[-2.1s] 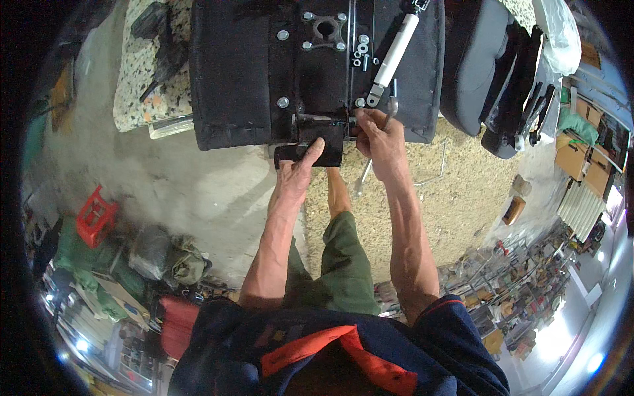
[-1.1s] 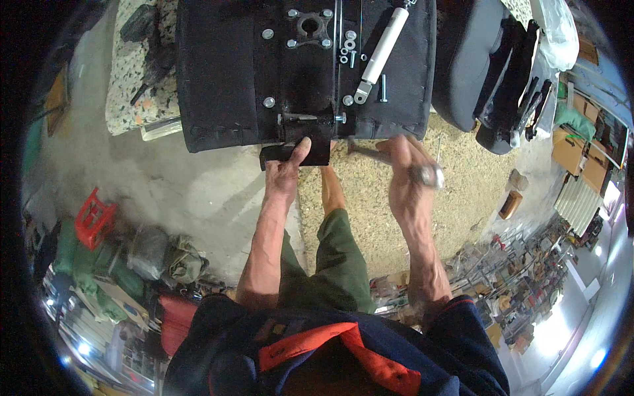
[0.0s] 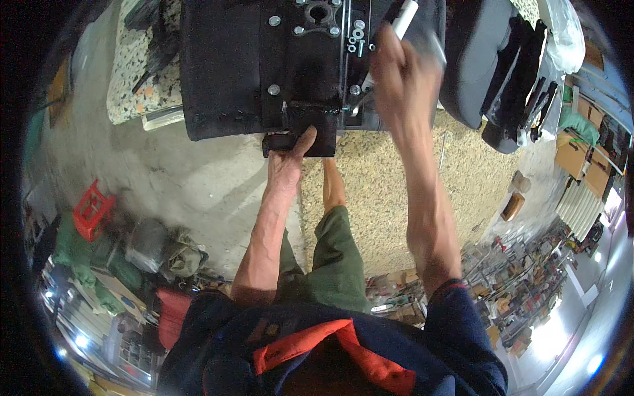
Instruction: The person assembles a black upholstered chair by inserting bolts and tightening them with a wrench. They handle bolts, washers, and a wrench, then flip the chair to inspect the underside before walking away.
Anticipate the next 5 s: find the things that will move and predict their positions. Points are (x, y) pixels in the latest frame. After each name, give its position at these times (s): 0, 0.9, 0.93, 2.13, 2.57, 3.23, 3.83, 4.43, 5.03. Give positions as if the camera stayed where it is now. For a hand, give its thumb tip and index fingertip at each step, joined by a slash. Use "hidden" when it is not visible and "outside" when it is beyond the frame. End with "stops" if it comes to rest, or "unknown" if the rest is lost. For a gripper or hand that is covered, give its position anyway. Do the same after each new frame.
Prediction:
silver combination wrench: (388, 79) (364, 173) (366, 173) (359, 163) (352, 60) (373, 167) (369, 169) (362, 165) (412, 105)
left hand: (313, 132)/(303, 118) (314, 135)/(302, 125) (313, 136)/(302, 127) (314, 136)/(308, 126) (313, 133)/(305, 121) (316, 130)/(304, 119) (312, 132)/(297, 130) (312, 134)/(305, 128) (314, 135)/(304, 128)
right hand: (370, 48)/(374, 62) (379, 186)/(369, 167) (381, 190)/(370, 171) (361, 187)/(359, 161) (328, 6)/(343, 17) (384, 175)/(372, 161) (381, 187)/(371, 167) (375, 182)/(365, 165) (386, 52)/(383, 81)

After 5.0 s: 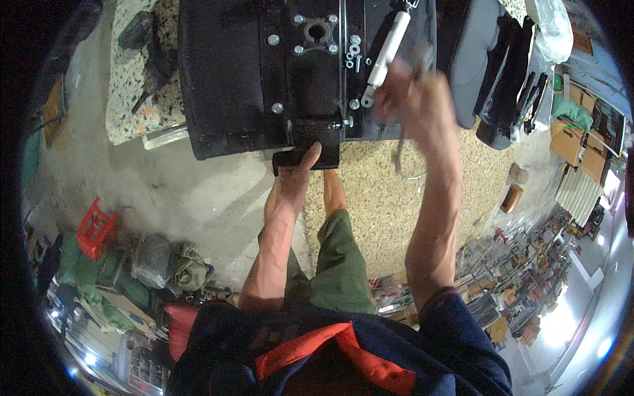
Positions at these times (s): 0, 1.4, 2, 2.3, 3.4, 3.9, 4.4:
silver combination wrench: (409, 117) (417, 152) (371, 176) (370, 172) (370, 181) (358, 174) (361, 83)
left hand: (316, 148)/(306, 140) (317, 144)/(308, 134) (318, 139)/(303, 122) (316, 139)/(300, 127) (319, 140)/(307, 130) (318, 142)/(308, 130) (321, 144)/(304, 126)
right hand: (383, 67)/(381, 94) (426, 136)/(410, 145) (367, 173)/(369, 165) (368, 159)/(365, 149) (379, 184)/(372, 174) (354, 180)/(353, 166) (344, 55)/(354, 71)

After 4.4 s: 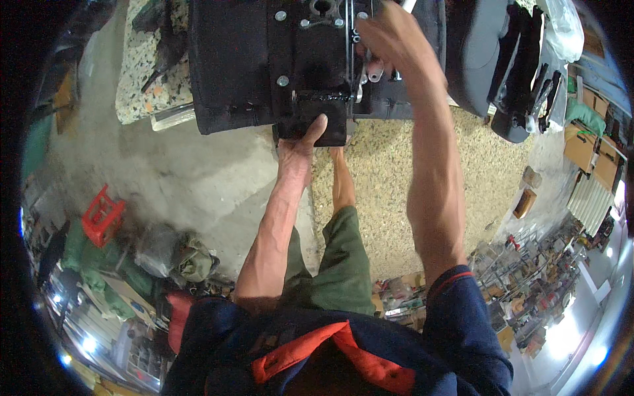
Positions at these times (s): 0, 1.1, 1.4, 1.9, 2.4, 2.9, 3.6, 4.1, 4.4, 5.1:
silver combination wrench: (369, 54) (374, 154) (366, 149) (374, 148) (383, 147) (373, 153) (365, 152) (369, 149) (380, 54) (413, 160)
right hand: (350, 26)/(361, 43) (380, 162)/(374, 151) (366, 150)/(363, 140) outside/(386, 7) (392, 144)/(382, 139) (377, 157)/(372, 150) (360, 168)/(362, 147) (365, 158)/(365, 143) (367, 22)/(374, 38) (438, 155)/(416, 153)

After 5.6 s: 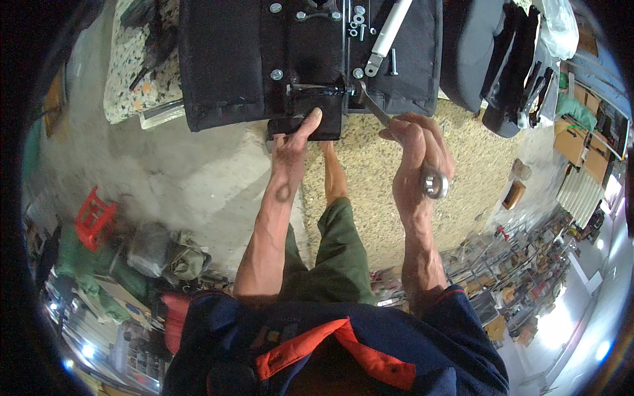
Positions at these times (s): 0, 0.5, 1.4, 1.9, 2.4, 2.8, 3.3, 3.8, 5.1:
silver combination wrench: (393, 130) (397, 113) (398, 133) (369, 147) (361, 38) (398, 124) (379, 148) (407, 93) (421, 107)
right hand: (417, 128)/(395, 128) (409, 82)/(397, 99) (418, 121)/(398, 126) (372, 154)/(369, 143) outside (418, 109)/(403, 116) (389, 162)/(381, 148) (423, 70)/(404, 82) (441, 84)/(427, 97)

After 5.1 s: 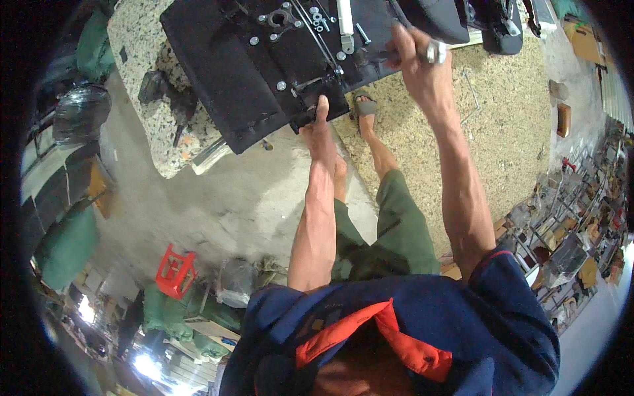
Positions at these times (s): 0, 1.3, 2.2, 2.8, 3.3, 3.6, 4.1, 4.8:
silver combination wrench: (393, 54) (372, 109) (377, 48) (385, 61) (369, 112) (369, 109) (373, 111) (380, 113)
left hand: (325, 99)/(317, 94) (333, 100)/(327, 99) (338, 109)/(332, 100) (332, 100)/(320, 94) (334, 102)/(331, 98) stops
right hand: (394, 28)/(394, 45) (365, 107)/(363, 96) (353, 46)/(359, 54) (365, 37)/(365, 48) (368, 116)/(364, 103) (371, 115)/(362, 99) outside/(334, 1) (380, 114)/(376, 104)

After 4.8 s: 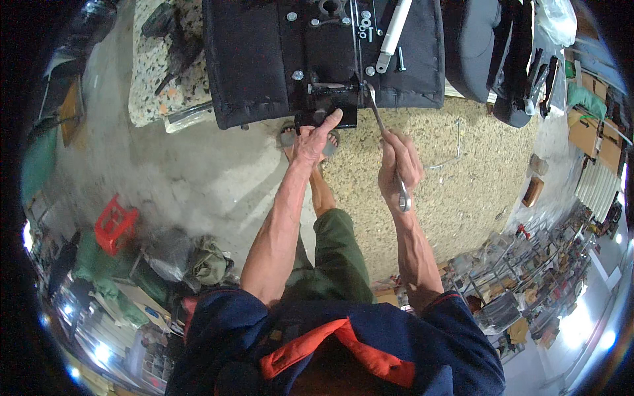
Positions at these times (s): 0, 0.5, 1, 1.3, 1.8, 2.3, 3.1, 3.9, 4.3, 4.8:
silver combination wrench: (387, 142) (387, 124) (419, 75) (393, 133) (372, 135) (368, 37) (375, 137) (399, 141) (370, 136) (371, 42)
left hand: (340, 113)/(337, 108) (340, 116)/(335, 110) (340, 111)/(335, 104) (340, 113)/(338, 113) (338, 113)/(334, 108) (337, 111)/(327, 98) (339, 112)/(332, 102) stops
right hand: (386, 143)/(387, 132) (385, 107)/(382, 103) (409, 47)/(408, 62) (393, 129)/(393, 125) (366, 141)/(374, 125) (357, 6)/(369, 20) (373, 132)/(375, 116) (395, 129)/(393, 122) (366, 141)/(372, 124) (384, 7)/(392, 20)

